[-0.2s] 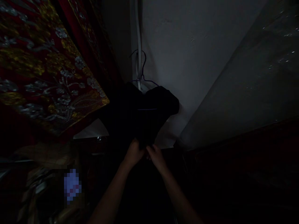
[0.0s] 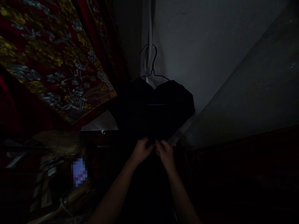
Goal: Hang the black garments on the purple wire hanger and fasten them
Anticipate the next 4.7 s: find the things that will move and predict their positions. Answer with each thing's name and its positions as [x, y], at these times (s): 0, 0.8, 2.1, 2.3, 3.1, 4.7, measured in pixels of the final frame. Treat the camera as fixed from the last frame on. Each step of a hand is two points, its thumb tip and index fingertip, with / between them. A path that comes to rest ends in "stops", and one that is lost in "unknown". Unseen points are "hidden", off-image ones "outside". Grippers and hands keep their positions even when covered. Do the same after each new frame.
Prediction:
black short-sleeved garment: [149, 143] [145, 140] [141, 137] [142, 137] [147, 145] [141, 160]
left hand: [153, 145]/[154, 143] [150, 139]/[152, 140] [112, 81]/[116, 84] [105, 87]/[111, 89] unknown
right hand: [156, 140]/[157, 147] [152, 97]/[152, 101] [153, 117]/[154, 120] [163, 134]/[164, 137] [156, 137]/[156, 141] unknown

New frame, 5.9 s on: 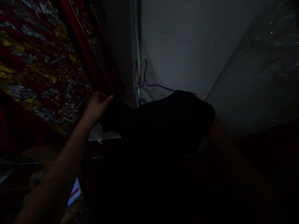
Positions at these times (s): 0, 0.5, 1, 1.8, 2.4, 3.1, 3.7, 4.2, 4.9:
black short-sleeved garment: [149, 156] [147, 155] [160, 152] [137, 158] [139, 152] [141, 155] [140, 155] [136, 151] [137, 152]
purple wire hanger: [145, 88] [144, 88] [154, 74] [121, 94] [138, 86] stops
left hand: [114, 96]/[111, 98] [117, 100]/[118, 96] [126, 86]/[130, 82] [102, 107]/[99, 98] [128, 129]/[116, 124] [132, 134]/[124, 126] [128, 149]/[125, 165] [145, 163]/[148, 165] [141, 166]/[140, 161]

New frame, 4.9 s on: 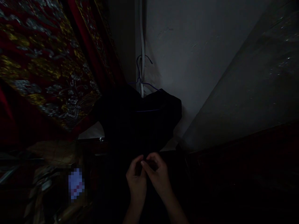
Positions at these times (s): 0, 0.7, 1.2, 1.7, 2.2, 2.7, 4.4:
left hand: [143, 162]/[141, 158] [145, 161]/[144, 160] [155, 165]/[153, 162] [147, 95]/[148, 98] [148, 97]/[148, 102] [124, 78]/[124, 85] unknown
right hand: [144, 160]/[147, 160] [148, 155]/[147, 158] [156, 96]/[154, 99] [154, 96]/[152, 97] [151, 101]/[151, 102] [142, 112]/[143, 115] [150, 129]/[152, 135]

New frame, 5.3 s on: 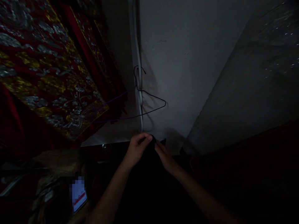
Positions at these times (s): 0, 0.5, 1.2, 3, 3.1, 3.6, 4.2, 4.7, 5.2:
black short-sleeved garment: [147, 180] [151, 175] [142, 171] [149, 155] [154, 150] [130, 167] [149, 146] [140, 151] [132, 156]
purple wire hanger: [137, 93] [137, 93] [137, 93] [134, 88] [130, 86] [115, 122] [153, 82] [142, 92] [142, 92]
right hand: [154, 142]/[148, 142] [157, 131]/[155, 129] [158, 114]/[160, 119] [201, 86]/[179, 97] [211, 76]/[178, 91] [147, 142]/[147, 114] [169, 112]/[178, 94] [157, 132]/[158, 139] [146, 157]/[148, 166]

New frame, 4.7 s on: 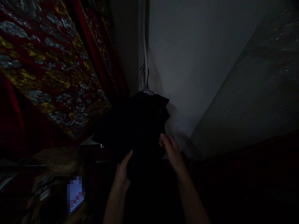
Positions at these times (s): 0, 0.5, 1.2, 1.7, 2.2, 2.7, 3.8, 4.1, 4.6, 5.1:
black short-sleeved garment: [143, 152] [134, 157] [139, 152] [143, 155] [144, 150] [145, 151] [136, 155] [143, 159] [152, 180] [169, 174]
left hand: [133, 150]/[133, 149] [119, 159]/[109, 156] [153, 161]/[154, 165] [146, 123]/[147, 116] [145, 98]/[147, 103] [147, 108]/[149, 111] [95, 130]/[97, 133] [115, 143]/[119, 142] [149, 147]/[154, 149] unknown
right hand: [161, 133]/[161, 140] [148, 158]/[150, 168] [155, 127]/[157, 138] [153, 104]/[153, 114] [150, 117]/[151, 125] [153, 109]/[154, 116] [152, 150]/[153, 155] [157, 147]/[156, 152] [149, 157]/[148, 148] [182, 123]/[177, 113]

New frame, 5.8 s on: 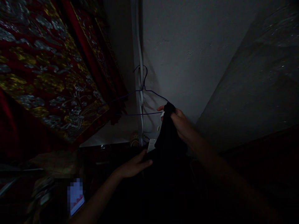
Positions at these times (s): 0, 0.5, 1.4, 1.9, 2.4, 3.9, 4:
black short-sleeved garment: [156, 174] [145, 177] [149, 165] [155, 160] [153, 158] [144, 151] [144, 151]
purple wire hanger: [143, 93] [143, 93] [146, 92] [143, 92] [144, 92] [135, 81] [136, 79]
left hand: [153, 163]/[154, 150] [132, 154]/[130, 157] [122, 102]/[130, 99] [122, 104]/[122, 104] [118, 103]/[120, 102] [118, 130]/[120, 120] [133, 137]/[136, 122]
right hand: [163, 111]/[159, 112] [150, 113]/[150, 118] [179, 113]/[175, 100] unknown

